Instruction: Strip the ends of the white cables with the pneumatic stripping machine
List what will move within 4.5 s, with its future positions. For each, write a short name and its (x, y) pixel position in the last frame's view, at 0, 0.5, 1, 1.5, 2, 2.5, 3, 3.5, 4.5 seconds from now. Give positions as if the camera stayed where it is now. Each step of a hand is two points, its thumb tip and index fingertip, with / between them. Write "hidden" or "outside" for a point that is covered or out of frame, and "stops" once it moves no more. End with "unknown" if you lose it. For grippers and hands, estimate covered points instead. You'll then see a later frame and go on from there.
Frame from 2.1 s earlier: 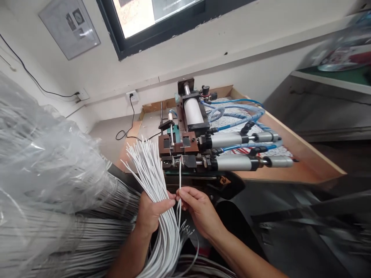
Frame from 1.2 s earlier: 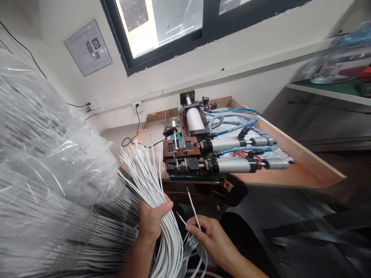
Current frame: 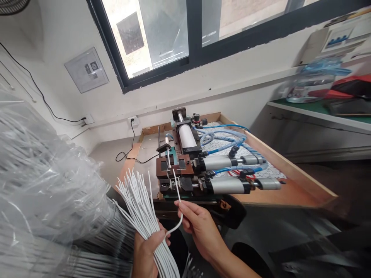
large bundle of white cables: (151, 230) (150, 228) (152, 219) (155, 208) (154, 201) (160, 213) (155, 213) (155, 209) (156, 206)
small bunch of stripped white cables: hidden hidden hidden (175, 208) (177, 204) (188, 210) (187, 214) (191, 210) (190, 206)
left hand: (163, 232)/(159, 224) (160, 225)/(156, 222) (163, 215)/(158, 213) (164, 202)/(162, 201) (164, 198)/(160, 195) (173, 215)/(170, 210) (168, 212)/(164, 210) (165, 208)/(164, 204) (167, 205)/(163, 199)
right hand: (180, 203)/(175, 204) (176, 200)/(172, 203) (183, 236)/(181, 238) (173, 204)/(171, 213) (176, 194)/(172, 201) (172, 199)/(173, 211) (172, 199)/(170, 210) (176, 197)/(174, 204) (175, 194)/(175, 201)

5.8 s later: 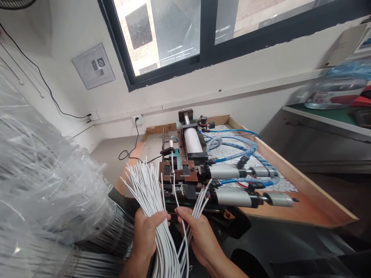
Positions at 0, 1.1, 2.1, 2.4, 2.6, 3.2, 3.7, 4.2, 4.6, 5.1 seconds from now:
large bundle of white cables: (155, 212) (156, 215) (159, 219) (155, 217) (155, 217) (154, 217) (158, 219) (155, 219) (156, 221) (155, 217)
small bunch of stripped white cables: (194, 219) (185, 212) (189, 219) (196, 229) (195, 226) (192, 216) (184, 215) (192, 219) (191, 224) (187, 214)
left hand: (165, 212)/(162, 208) (169, 216)/(166, 209) (171, 220)/(170, 212) (165, 217)/(162, 213) (165, 216)/(162, 213) (164, 216)/(160, 209) (170, 220)/(169, 211) (165, 219)/(163, 215) (167, 223)/(165, 215) (165, 217)/(162, 209)
right hand: (178, 208)/(180, 219) (170, 204)/(167, 211) (173, 208)/(171, 216) (178, 218)/(179, 232) (179, 213)/(178, 224) (177, 205)/(177, 212) (170, 207)/(169, 214) (175, 210)/(173, 218) (174, 214)/(173, 220) (174, 204)/(172, 210)

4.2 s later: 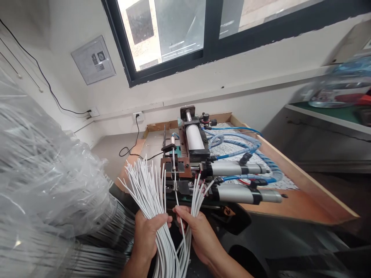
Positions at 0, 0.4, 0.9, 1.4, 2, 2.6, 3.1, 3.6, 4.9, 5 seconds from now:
small bunch of stripped white cables: (193, 215) (192, 219) (188, 210) (194, 216) (191, 217) (186, 212) (193, 213) (194, 219) (198, 225) (199, 223)
left hand: (166, 214)/(163, 211) (167, 218)/(166, 210) (166, 212)/(162, 205) (168, 217)/(166, 211) (170, 219)/(167, 211) (171, 218)/(169, 209) (167, 216)/(163, 210) (171, 222)/(170, 211) stops
right hand: (176, 205)/(174, 213) (175, 209)/(174, 215) (175, 200)/(173, 205) (178, 207)/(175, 212) (173, 208)/(173, 215) (171, 204)/(171, 213) (177, 204)/(178, 213) (176, 210)/(175, 214) (180, 214)/(181, 221) (181, 212)/(181, 221)

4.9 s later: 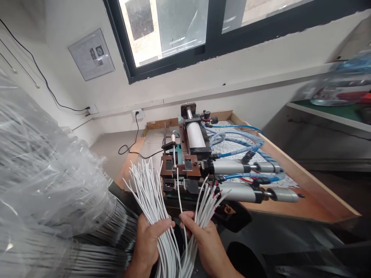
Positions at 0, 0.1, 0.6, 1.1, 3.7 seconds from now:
large bundle of white cables: (157, 219) (157, 218) (152, 215) (152, 212) (160, 180)
small bunch of stripped white cables: (199, 223) (200, 222) (198, 222) (199, 250) hidden
left hand: (169, 220)/(166, 214) (169, 219)/(165, 213) (164, 214)/(160, 209) (164, 210)/(158, 204) (173, 181)/(169, 173)
right hand: (181, 212)/(182, 219) (181, 210)/(182, 219) (182, 216)/(181, 224) (183, 247)/(182, 255) (194, 190)/(200, 185)

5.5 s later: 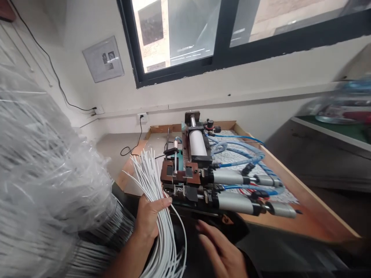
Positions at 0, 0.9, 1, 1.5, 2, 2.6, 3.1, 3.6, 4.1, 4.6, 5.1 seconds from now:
large bundle of white cables: (157, 199) (154, 203) (156, 205) (156, 208) (153, 206) (151, 202) (155, 205) (153, 202) (154, 206) (155, 203) (156, 208)
small bunch of stripped white cables: hidden (179, 213) (178, 213) (190, 217) (189, 217) (192, 219) (183, 218) (191, 223) (191, 224) (186, 216) (195, 226)
left hand: (170, 200)/(164, 192) (164, 200)/(159, 196) (166, 203)/(161, 199) (166, 206)/(162, 203) (163, 202)/(158, 198) (162, 198)/(158, 195) (166, 203)/(163, 197) (164, 200)/(162, 193) (165, 204)/(163, 199) (164, 202)/(162, 195) (167, 208)/(164, 202)

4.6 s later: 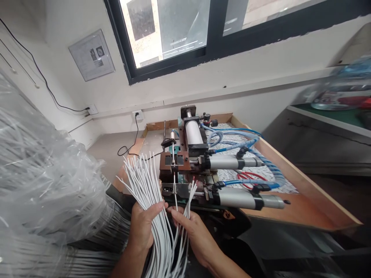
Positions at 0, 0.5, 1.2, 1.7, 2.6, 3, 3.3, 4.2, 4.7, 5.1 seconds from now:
large bundle of white cables: (152, 205) (155, 210) (160, 221) (156, 218) (156, 219) (157, 221) (153, 213) (152, 211) (152, 210) (149, 208)
small bunch of stripped white cables: (186, 216) (195, 225) (188, 216) (196, 226) (197, 224) (187, 221) (192, 213) (192, 212) (193, 211) (194, 217)
left hand: (162, 204)/(160, 196) (165, 209)/(163, 203) (174, 225)/(170, 207) (167, 219)/(165, 214) (167, 219)/(164, 214) (170, 223)/(168, 216) (163, 210)/(161, 206) (162, 209)/(160, 205) (163, 208)/(159, 205) (160, 204)/(157, 201)
right hand: (174, 210)/(170, 218) (178, 216)/(175, 222) (173, 209)/(172, 216) (179, 217)/(178, 226) (180, 216)/(179, 230) (171, 215)/(170, 222) (178, 202)/(176, 207) (176, 202)/(176, 209) (178, 200)/(177, 208) (177, 209)/(177, 219)

